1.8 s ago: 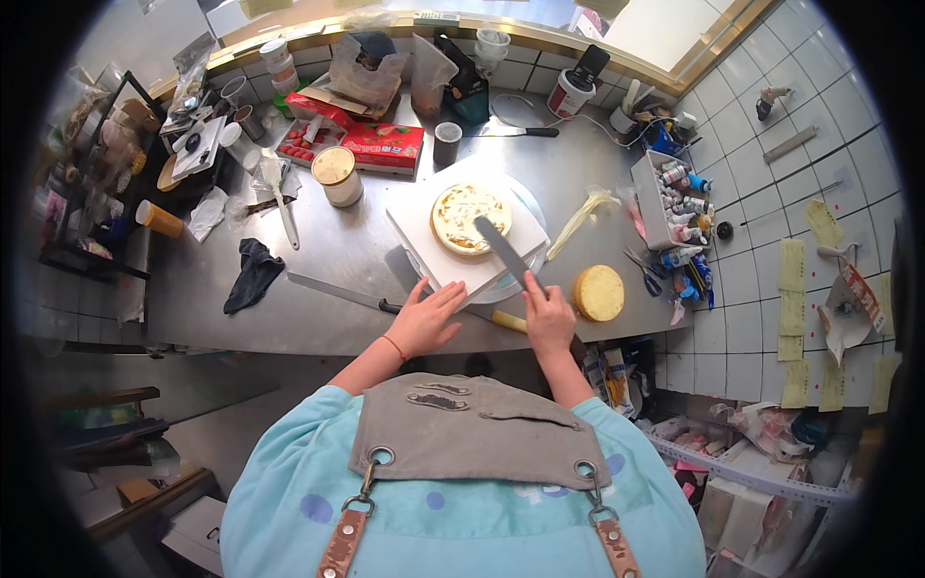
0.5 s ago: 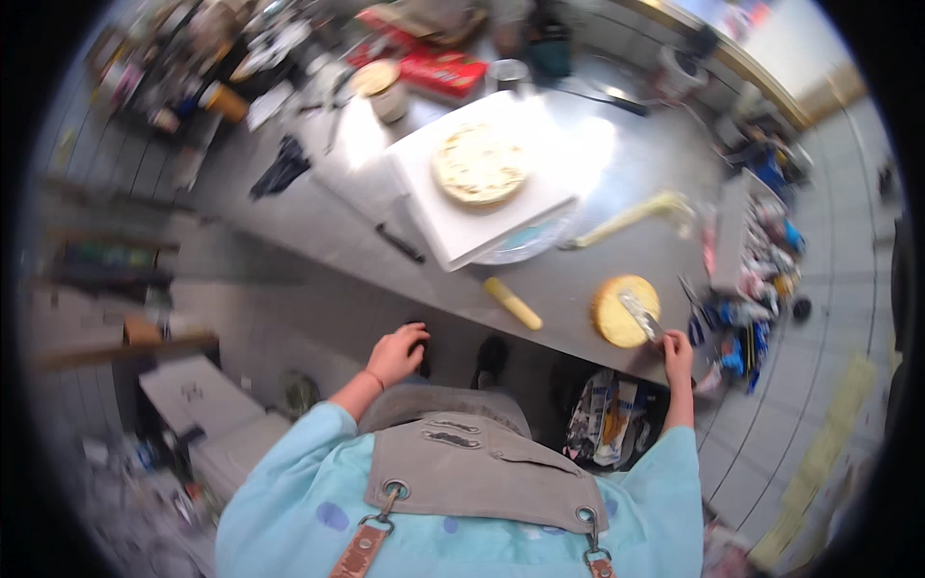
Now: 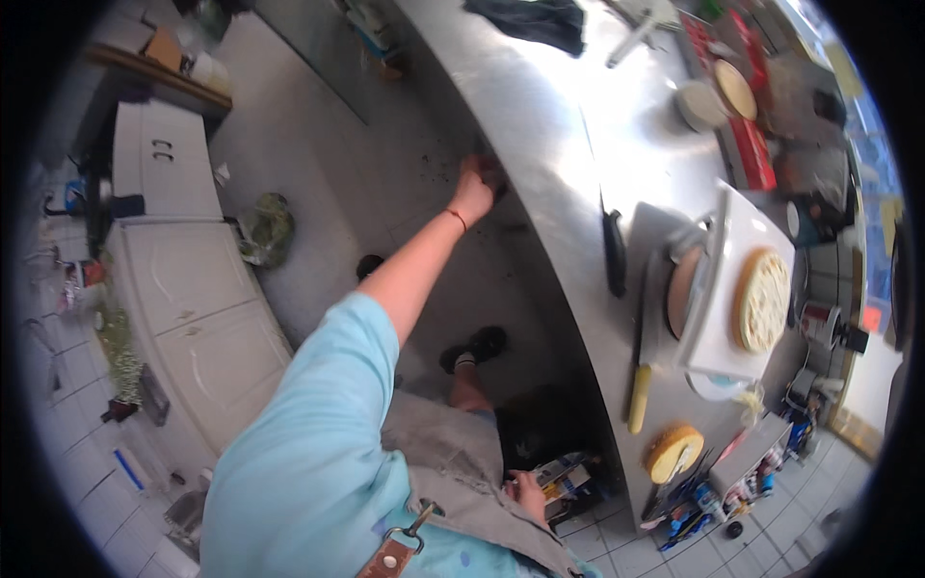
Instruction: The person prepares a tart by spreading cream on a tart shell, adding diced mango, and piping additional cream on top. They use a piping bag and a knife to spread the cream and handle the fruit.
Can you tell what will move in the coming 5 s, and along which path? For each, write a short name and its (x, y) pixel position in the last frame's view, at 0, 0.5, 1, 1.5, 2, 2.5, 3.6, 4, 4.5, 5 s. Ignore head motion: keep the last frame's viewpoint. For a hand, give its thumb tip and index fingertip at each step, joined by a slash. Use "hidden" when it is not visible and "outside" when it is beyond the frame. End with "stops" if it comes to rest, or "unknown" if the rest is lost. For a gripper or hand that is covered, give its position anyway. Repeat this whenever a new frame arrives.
stainless steel fridge door: (455, 123) (390, 123) (265, 136) (270, 124) (281, 84) (304, 100) hidden hidden hidden hidden
left hand: (490, 177)/(486, 158) (415, 202)/(412, 192) (209, 231)/(229, 216) (214, 220)/(235, 211) (229, 214)/(257, 218) (281, 245)/(277, 236) (168, 280)/(173, 277) (152, 138)/(160, 136) (177, 33)/(186, 35) outside
right hand: (513, 482)/(517, 473) (440, 351)/(445, 343) (452, 172)/(449, 161) (537, 63)/(550, 65) (434, 203)/(437, 198) (357, 281)/(362, 278) (211, 194)/(218, 186) (142, 56)/(147, 35) outside outside

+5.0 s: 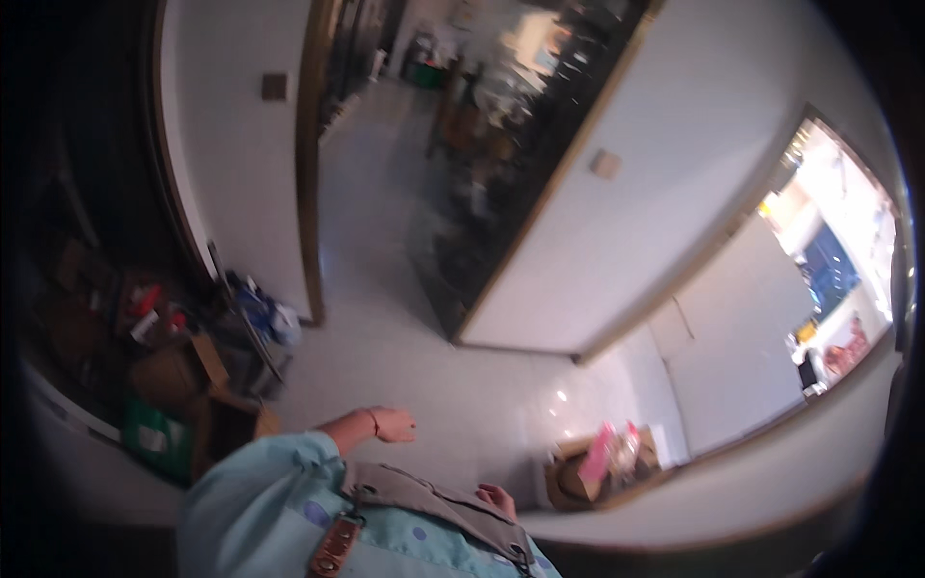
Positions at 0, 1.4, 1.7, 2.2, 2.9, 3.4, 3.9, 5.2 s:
left hand: (413, 440)/(411, 429) (404, 41)/(411, 42) (442, 57)/(449, 63) (432, 91)/(430, 91) (508, 92)/(511, 94) (539, 112)/(543, 114) stops
right hand: (479, 489)/(478, 485) (416, 139)/(417, 142) (434, 145)/(434, 148) (489, 106)/(489, 104) (537, 112)/(538, 110) stops

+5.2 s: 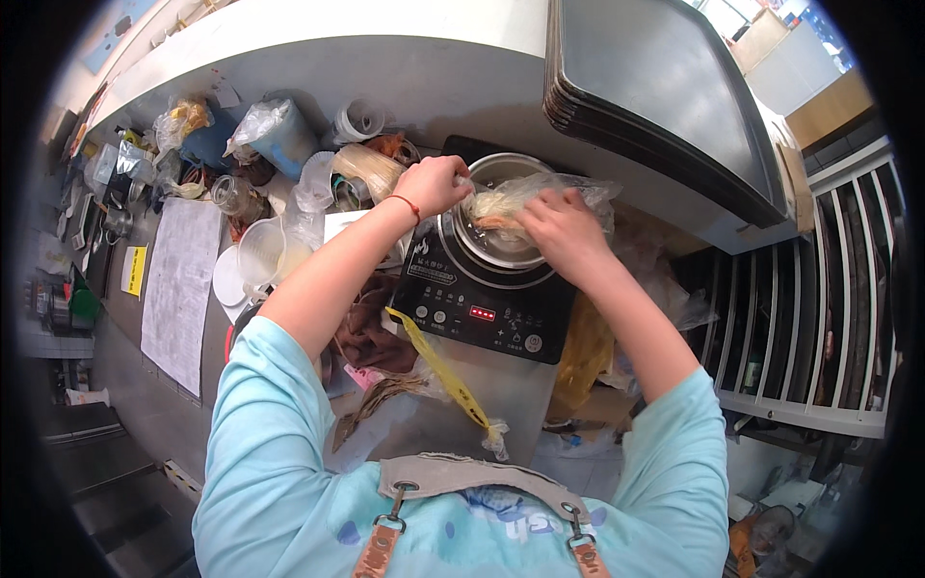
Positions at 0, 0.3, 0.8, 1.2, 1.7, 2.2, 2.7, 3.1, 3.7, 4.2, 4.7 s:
bunch of clear piping bags with cream and orange filling: (528, 205) (524, 206) (529, 204) (528, 201) (525, 197) (537, 198) (547, 196) stops
right hand: (536, 231)/(523, 216) (527, 229)/(522, 233) (518, 226)/(509, 229) (509, 217)/(517, 213) (508, 207)/(513, 203) (496, 205)/(497, 197) (438, 401)/(450, 399) (431, 436)/(446, 433) (463, 474)/(460, 462) (460, 483)/(465, 478) (454, 451)/(460, 443)

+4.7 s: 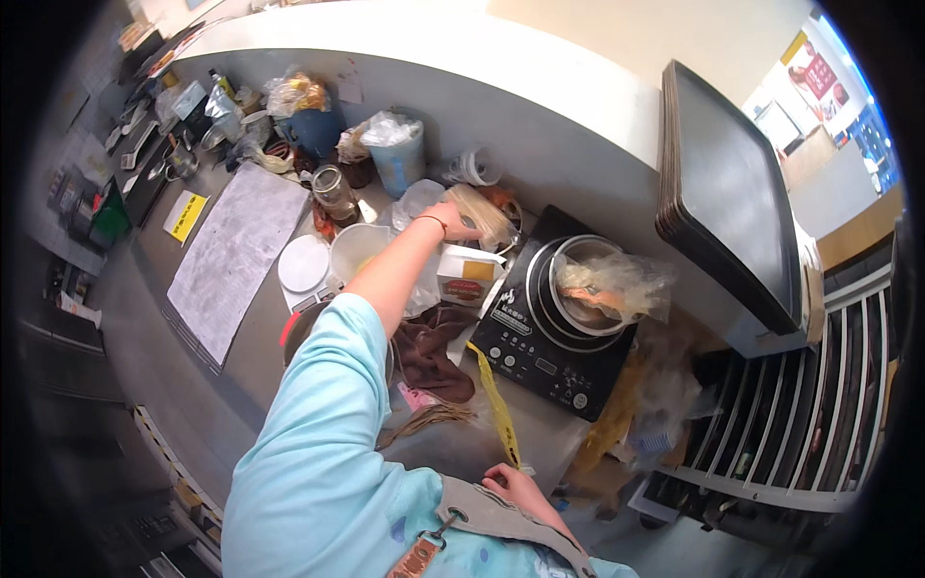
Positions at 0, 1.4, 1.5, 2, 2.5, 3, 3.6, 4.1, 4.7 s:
left hand: (481, 236)/(451, 214) (571, 289)/(579, 266) (570, 289)/(580, 267) (570, 290)/(583, 266) (571, 291)/(584, 266) (573, 293)/(584, 265) (590, 267)/(594, 235) outside outside
right hand: (483, 482)/(488, 476) (489, 479)/(492, 475) (489, 478)/(492, 474) (491, 479)/(493, 475) (490, 479)/(494, 475) (490, 480)/(493, 476) (500, 492)/(504, 487) outside outside

